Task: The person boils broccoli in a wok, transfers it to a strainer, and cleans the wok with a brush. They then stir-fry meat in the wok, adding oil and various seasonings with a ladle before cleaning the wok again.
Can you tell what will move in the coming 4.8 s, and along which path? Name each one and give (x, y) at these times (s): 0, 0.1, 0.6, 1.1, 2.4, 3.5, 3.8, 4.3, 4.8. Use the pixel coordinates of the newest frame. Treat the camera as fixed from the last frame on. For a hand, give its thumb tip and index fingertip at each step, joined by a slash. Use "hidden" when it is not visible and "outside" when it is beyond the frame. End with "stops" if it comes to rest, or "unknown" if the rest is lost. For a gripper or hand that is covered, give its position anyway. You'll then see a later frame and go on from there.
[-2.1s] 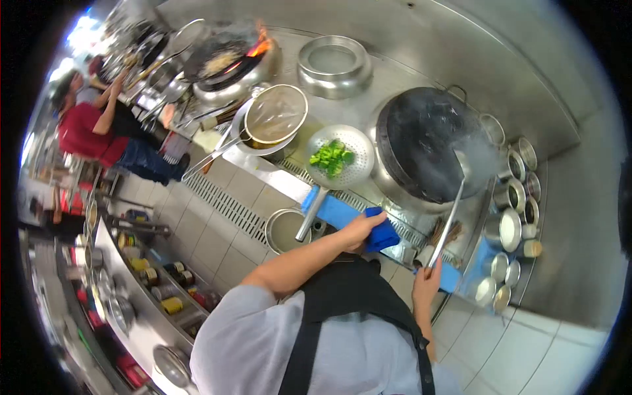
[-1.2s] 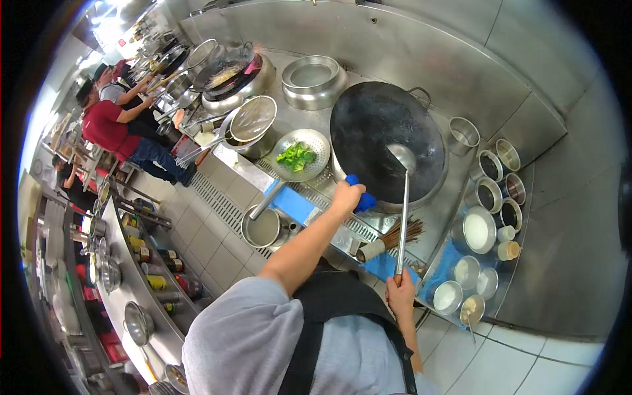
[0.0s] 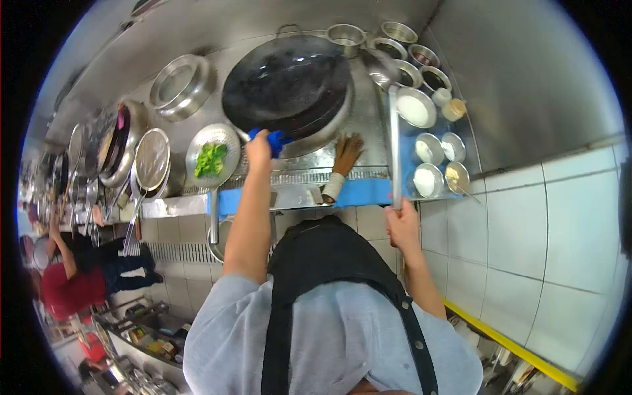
long steel ladle with wooden grip: (393, 118) (404, 135) (343, 122) (306, 104) (145, 193) (302, 101) (322, 108) (325, 110) (311, 95)
blue cloth: (271, 141) (273, 136) (282, 172) (291, 194) stops
wire mesh strainer: (152, 159) (152, 159) (152, 159) (152, 159) (113, 163) (154, 154) hidden hidden hidden
left hand: (263, 130)/(265, 133) (264, 127)/(264, 131) (277, 162)/(272, 159) (248, 191)/(224, 179) (124, 235)/(121, 236) (286, 235)/(282, 230) (324, 209)/(327, 208) (314, 208)/(314, 206) (270, 195)/(264, 188)
right hand: (383, 208)/(384, 197) (384, 207)/(386, 196) (340, 203)/(343, 193) (327, 174)/(328, 164) (159, 211)/(161, 207) (325, 147)/(325, 127) (345, 152)/(341, 132) (348, 148)/(342, 133) (325, 139)/(325, 120)

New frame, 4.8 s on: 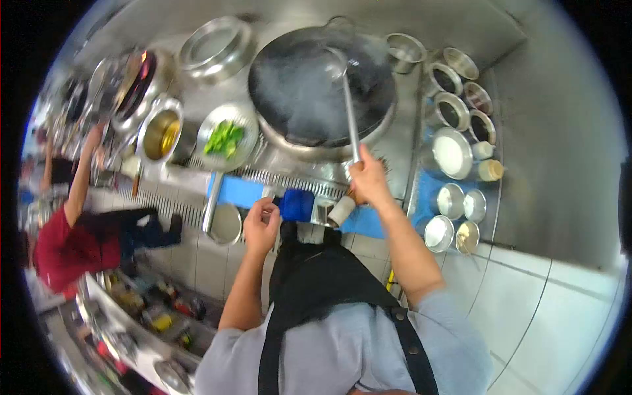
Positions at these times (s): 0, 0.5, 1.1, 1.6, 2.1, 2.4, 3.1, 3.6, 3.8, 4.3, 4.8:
long steel ladle with wooden grip: (350, 111) (450, 96) (472, 81) (442, 94) (350, 110) (433, 157) (459, 206) (464, 212) (465, 188) (369, 126) (346, 115)
left hand: (274, 207)/(269, 198) (308, 152)/(307, 140) (315, 142)/(313, 141) (318, 146)/(315, 145) (297, 220)/(295, 206) (358, 217)/(364, 197) (425, 192)/(442, 167) (431, 216)/(435, 193) (370, 250)/(368, 245) (347, 246)/(338, 230) (333, 237)/(323, 227)
right hand: (349, 165)/(356, 142) (428, 129)/(437, 119) (460, 87)/(460, 89) (443, 129)/(436, 117) (350, 181)/(362, 153) (401, 230)/(417, 208) (443, 269)/(458, 246) (462, 266)/(461, 244) (466, 257)/(463, 231) (390, 172)/(389, 143) (355, 170)/(358, 143)

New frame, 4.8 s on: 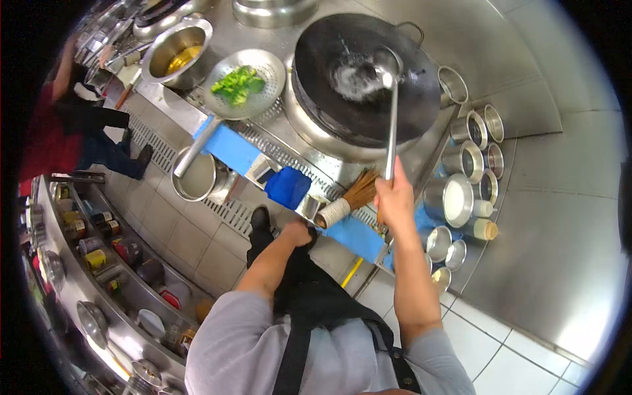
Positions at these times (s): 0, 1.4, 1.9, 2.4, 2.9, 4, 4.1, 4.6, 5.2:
long steel ladle with wooden grip: (393, 120) (377, 107) (394, 148) (325, 58) (161, 70) (395, 103) (376, 104) (397, 134) (369, 165)
blue cloth: (288, 187) (288, 187) (288, 187) (288, 187) (288, 187) (300, 192) (300, 194) (293, 178) (330, 135)
perforated steel skimmer: (244, 84) (267, 45) (347, 29) (242, 82) (243, 75) (242, 84) stops
broccoli florets: (238, 85) (260, 57) (359, 82) (359, 82) (359, 82) (341, 76) (334, 77) (357, 98) (357, 92)
left hand: (307, 235)/(299, 221) (183, 147)/(184, 144) (281, 104)/(275, 84) (194, 160)/(196, 159) (182, 151)/(177, 142) (295, 191)/(297, 166) (297, 200)/(296, 177) (289, 152)/(301, 153) (334, 117)/(333, 125)
right hand: (378, 179)/(390, 154) (346, 169)/(366, 146) (350, 209)/(374, 192) (309, 147)/(322, 118) (162, 94)/(172, 81) (383, 160)/(396, 138) (384, 174)/(393, 145) (386, 199)/(398, 173) (366, 267)/(381, 237)

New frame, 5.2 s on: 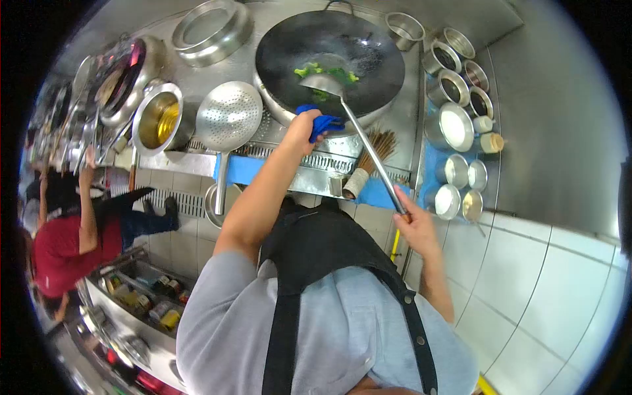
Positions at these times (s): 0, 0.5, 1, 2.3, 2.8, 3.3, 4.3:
black wok: (330, 64) (324, 81) (320, 85) (301, 89) (297, 92) (299, 81) (281, 69)
long steel ladle with wooden grip: (361, 133) (347, 130) (344, 115) (338, 131) (340, 111) (345, 100) (365, 119)
blue cloth: (321, 122) (315, 138) (312, 141) (307, 135) (310, 160) (310, 146) (309, 128)
broccoli florets: (326, 75) (322, 72) (323, 55) (287, 80) (313, 46) (313, 46) (300, 65)
left hand: (317, 108)/(319, 114) (307, 125)/(312, 128) (305, 132)/(308, 135) (298, 121)/(301, 129) (302, 148)/(306, 146) (302, 138)/(306, 139) (300, 109)/(304, 116)
right hand: (396, 214)/(397, 186) (388, 211)/(382, 177) (370, 182)/(369, 150) (379, 211)/(379, 177) (368, 187)/(371, 154) (363, 168)/(366, 139) (364, 196)/(382, 168)

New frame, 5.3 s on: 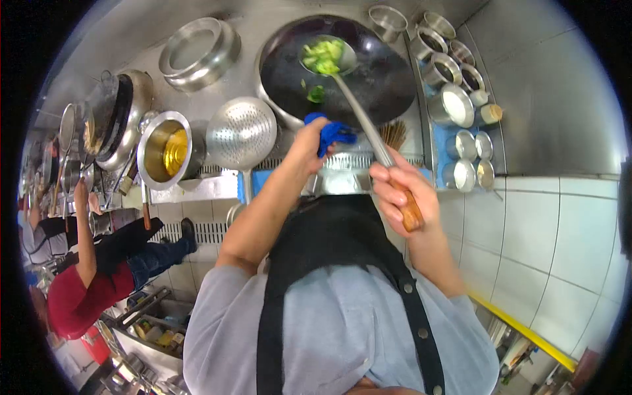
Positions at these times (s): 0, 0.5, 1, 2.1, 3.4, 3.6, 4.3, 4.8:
black wok: (337, 71) (353, 69) (350, 71) (330, 60) stops
long steel ladle with wooden grip: (362, 118) (389, 130) (391, 132) outside (379, 95) (314, 36) (211, 38) (319, 79)
blue cloth: (333, 132) (321, 157) (339, 141) (310, 348) (298, 258) (289, 206) (282, 182) (282, 182)
broccoli florets: (323, 56) (368, 64) (330, 75) outside outside stops
left hand: (325, 117)/(328, 125) (320, 151)/(313, 148) (334, 127)/(335, 131) (305, 360)/(301, 351) (286, 255)/(281, 247) (284, 198)/(272, 197) (294, 200)/(279, 191) (358, 118)/(355, 100)
right hand: (397, 169)/(375, 139) (393, 195)/(392, 157) (436, 187)/(404, 160) outside (403, 157)/(399, 123) (335, 81)/(330, 57) (215, 41)/(218, 42) (326, 97)/(326, 86)

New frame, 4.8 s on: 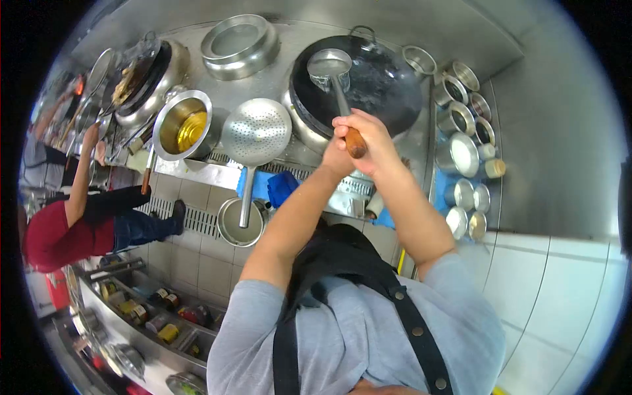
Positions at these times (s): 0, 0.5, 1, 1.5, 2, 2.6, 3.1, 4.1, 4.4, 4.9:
long steel ladle with wooden grip: (340, 97) (401, 117) (400, 136) (305, 53) (231, 46) (342, 80) (377, 125) (310, 106) (314, 106) (370, 119)
bamboo wok brush: (375, 205) (375, 205) (375, 205) (375, 205) (375, 205) (375, 205) (375, 205) (347, 87) (390, 77) (420, 78)
left hand: (367, 143)/(368, 127) (338, 239)/(339, 225) (352, 231)/(350, 220) (294, 238)/(287, 234) (243, 216)/(242, 212) (335, 170)/(335, 149) (360, 162)/(367, 164) (297, 133)/(302, 132) (300, 142)/(303, 136) (329, 173)/(328, 155)
right hand: (341, 113)/(344, 105) (402, 166)/(410, 141) (412, 199)/(418, 176) (316, 94)/(315, 83) (230, 49)/(231, 51) (339, 112)/(337, 113) (378, 158)/(373, 161) (362, 93)/(365, 79) (394, 91)/(404, 82) (415, 115)/(435, 101)

